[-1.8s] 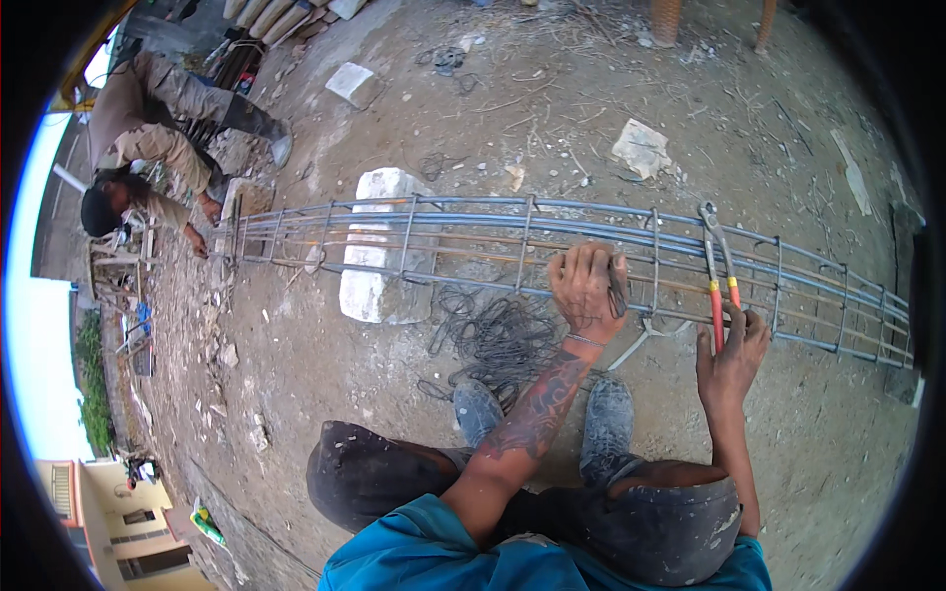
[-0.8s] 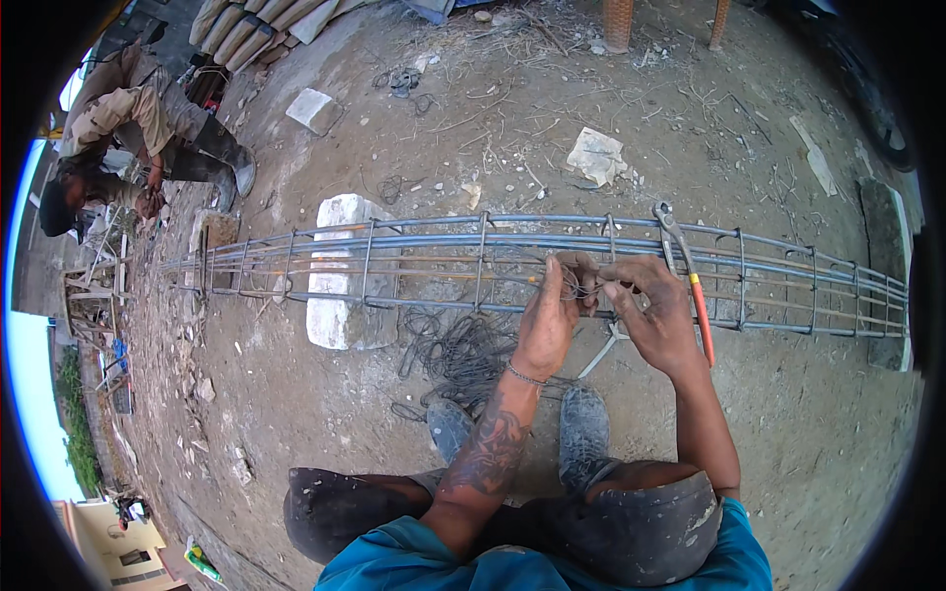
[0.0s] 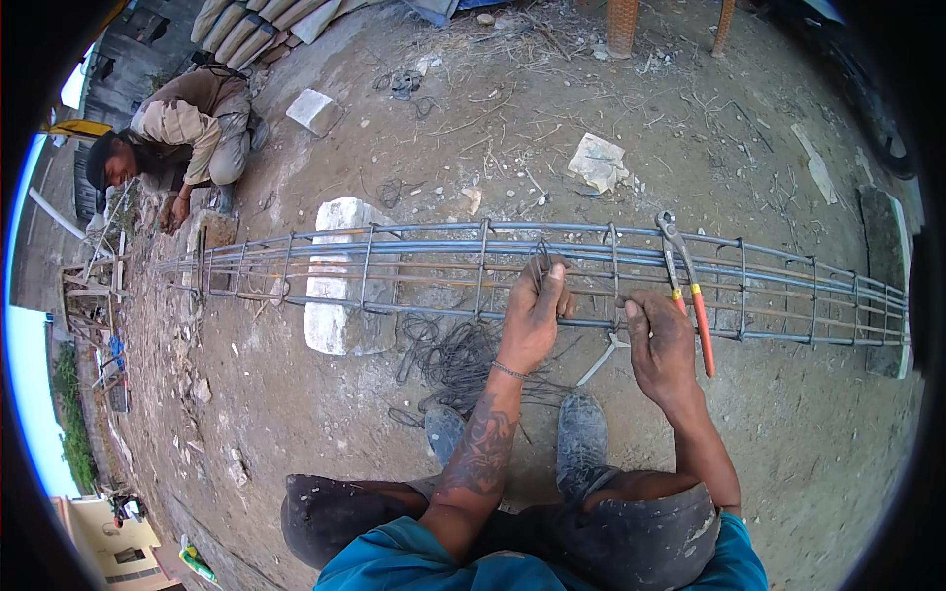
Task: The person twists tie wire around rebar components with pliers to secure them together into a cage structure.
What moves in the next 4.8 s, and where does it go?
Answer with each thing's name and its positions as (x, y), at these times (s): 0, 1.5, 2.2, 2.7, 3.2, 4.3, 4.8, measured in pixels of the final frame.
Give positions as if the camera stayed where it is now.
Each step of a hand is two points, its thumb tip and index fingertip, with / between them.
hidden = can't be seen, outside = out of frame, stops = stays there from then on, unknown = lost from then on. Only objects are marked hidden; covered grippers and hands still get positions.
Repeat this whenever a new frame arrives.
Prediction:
thin tie wire: (542, 260) hidden hidden hidden (600, 330) (546, 195) (468, 154)
left hand: (556, 263)/(567, 274) (550, 377)/(559, 312) (516, 279)/(535, 313) (557, 368)/(549, 353) (552, 364)/(578, 349) (505, 213)/(524, 193) (415, 179)/(428, 166)
right hand: (631, 307)/(627, 298) (681, 357)/(667, 351) (690, 329)/(673, 316) (685, 324)/(671, 314) (651, 344)/(648, 339) (577, 205)/(574, 199) (513, 131)/(564, 132)

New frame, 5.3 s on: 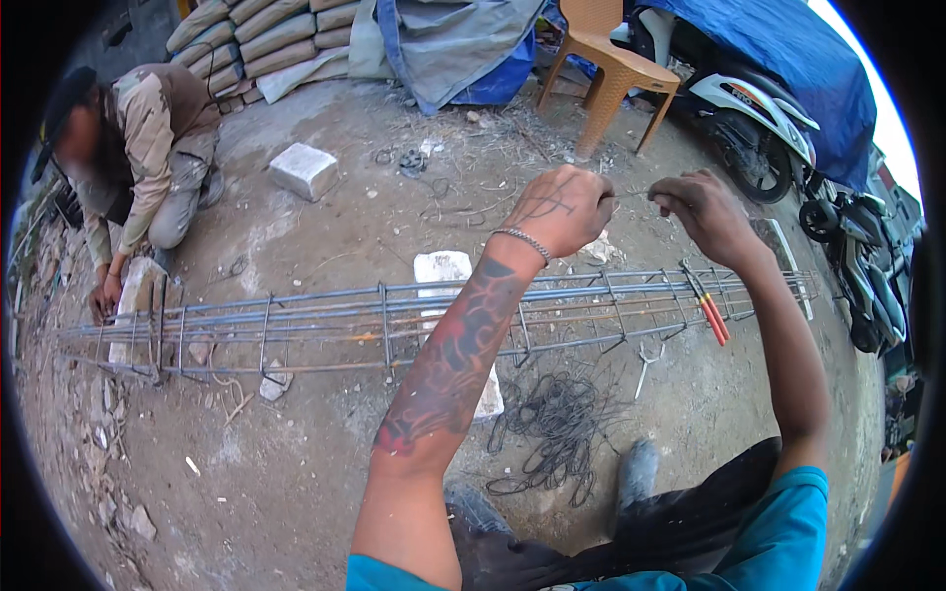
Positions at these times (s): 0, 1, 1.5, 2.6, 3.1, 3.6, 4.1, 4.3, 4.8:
thin tie wire: (631, 194) (671, 259) (660, 209) (659, 207) (616, 269) (556, 272) (571, 317) (570, 321) (552, 314)
left hand: (607, 204)/(607, 196) (657, 260)/(658, 253) (635, 221)/(626, 216) (632, 229)/(621, 226) (632, 196)/(620, 207) (498, 291)/(493, 289) (531, 303)/(548, 308) (540, 311)/(554, 311) (531, 312)/(530, 307)
right hand: (666, 202)/(659, 194) (689, 259)/(683, 262) (698, 180)/(689, 170) (690, 182)/(690, 166) (641, 157)/(618, 159) (602, 254)/(597, 258) (601, 325)/(599, 325) (597, 325)/(594, 323) (576, 323)/(573, 319)

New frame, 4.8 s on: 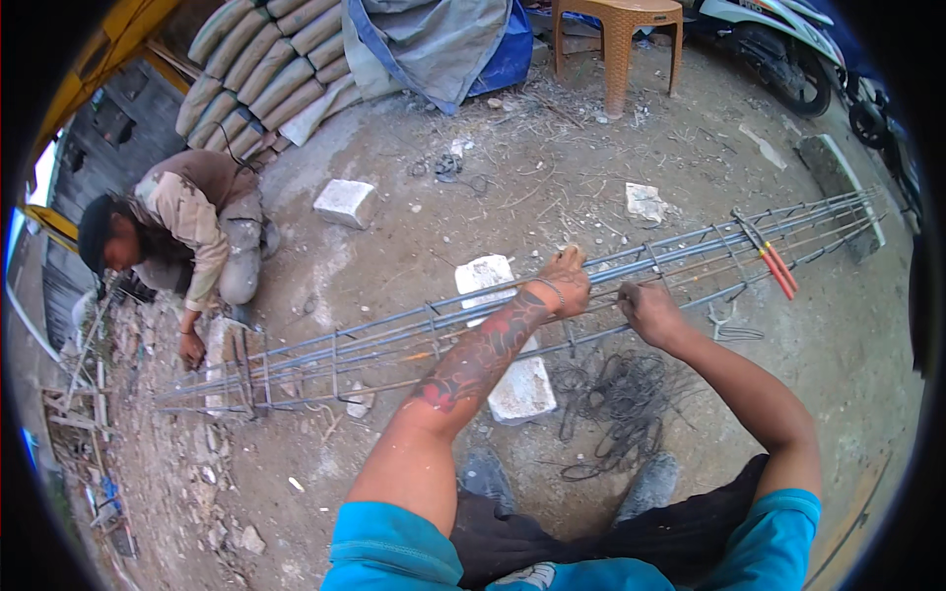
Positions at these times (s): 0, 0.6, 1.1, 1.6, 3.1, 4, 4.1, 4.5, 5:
thin tie wire: (603, 295) (597, 300) hidden hidden (564, 308) (556, 303) (559, 302) (565, 305) (567, 307)
left hand: (582, 298)/(583, 290) (572, 291)/(572, 287) (582, 277)/(581, 277) (582, 289)/(578, 283) (552, 322)/(559, 310) (548, 308)/(545, 300) (546, 301)/(542, 298) (548, 290)/(541, 291) (552, 291)/(544, 294)
right hand: (626, 303)/(624, 298) (623, 304)/(619, 300) (613, 289)/(604, 284) (602, 288)/(596, 279) (573, 309)/(565, 299) (563, 310)/(567, 303) (567, 316)/(567, 305) (575, 320)/(573, 303) (578, 310)/(574, 309)

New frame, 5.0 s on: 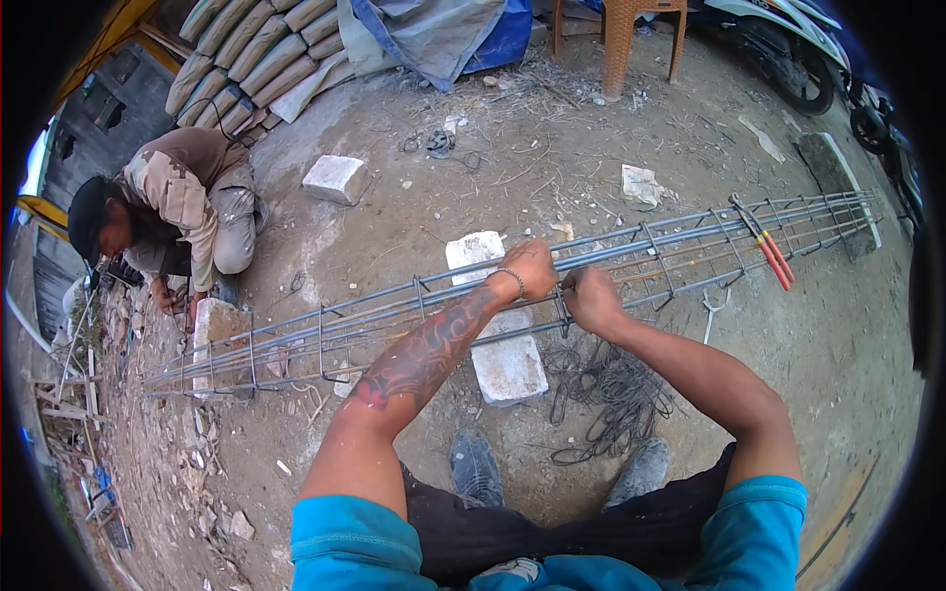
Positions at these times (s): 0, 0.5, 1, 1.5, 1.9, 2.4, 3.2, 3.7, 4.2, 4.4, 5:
left hand: (546, 270)/(537, 272) (553, 271)/(546, 258) (544, 280)/(544, 275) (542, 285)/(535, 280) (535, 296)/(525, 284) (537, 285)/(530, 276) (516, 265)/(537, 273) (515, 264)/(555, 271) (520, 271)/(542, 276) stops
right hand: (572, 290)/(568, 288) (566, 291)/(565, 288) (566, 290)/(565, 285) (555, 278)/(560, 275) (553, 286)/(562, 278) (554, 286)/(565, 274) (560, 288)/(563, 273) (564, 290)/(571, 273) (563, 287)/(567, 277) (565, 291)/(569, 273) (560, 280)/(563, 258)

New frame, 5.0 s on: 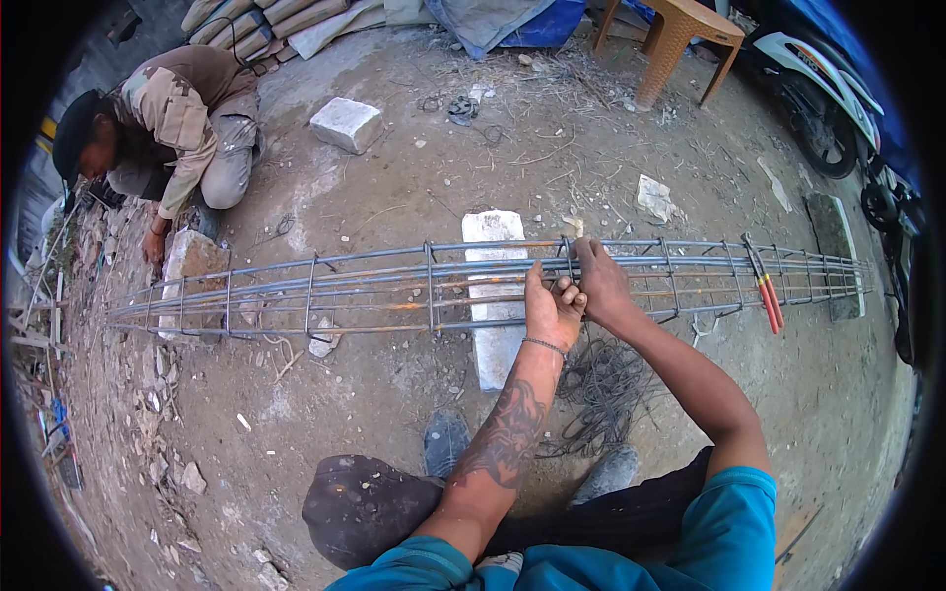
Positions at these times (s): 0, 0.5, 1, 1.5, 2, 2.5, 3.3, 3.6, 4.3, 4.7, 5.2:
thin tie wire: (572, 266) (560, 270) (562, 266) (562, 269) (560, 273) (568, 279) (569, 290) (572, 286) (568, 275) (566, 276) (560, 274)
left hand: (532, 261)/(554, 274) (539, 259)/(557, 277) (533, 254)/(557, 268) (531, 253)/(556, 270) (542, 254)/(552, 268) (555, 278)/(552, 264) (557, 278)/(556, 271) (564, 267)/(554, 260) (570, 269)/(556, 265) (565, 274)/(553, 272) (547, 285)/(554, 274)
right hand: (572, 276)/(579, 255) (568, 286)/(567, 274) (564, 288)/(559, 272) (562, 290)/(559, 274) (557, 285)/(556, 272) (575, 295)/(589, 281) (583, 302)/(578, 295) (581, 302)/(579, 292) (580, 294)/(576, 298) (574, 285)/(570, 287) (567, 283)/(566, 277)

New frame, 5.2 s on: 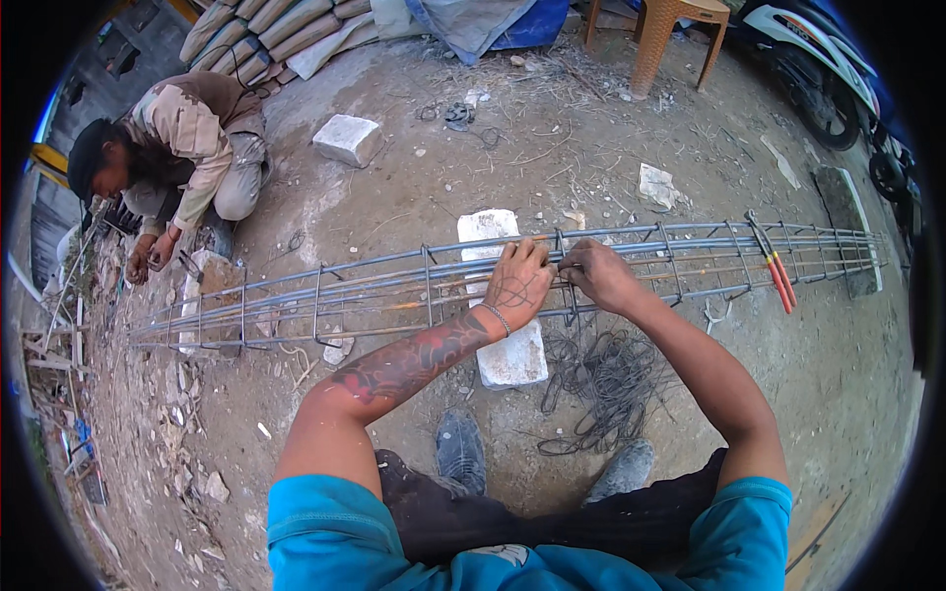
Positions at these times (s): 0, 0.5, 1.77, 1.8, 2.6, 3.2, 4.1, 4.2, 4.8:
left hand: (545, 279)/(551, 268) (571, 264)/(583, 274) (528, 266)/(529, 236) (528, 267)/(529, 237) (536, 266)/(542, 250) (534, 275)/(536, 265) (522, 263)/(518, 259) (523, 264)/(520, 258) (528, 268)/(539, 256)
right hand: (566, 275)/(565, 270) (564, 275)/(565, 265) (563, 278)/(582, 240) (564, 279)/(583, 241) (561, 281)/(572, 252) (567, 274)/(565, 258) stops

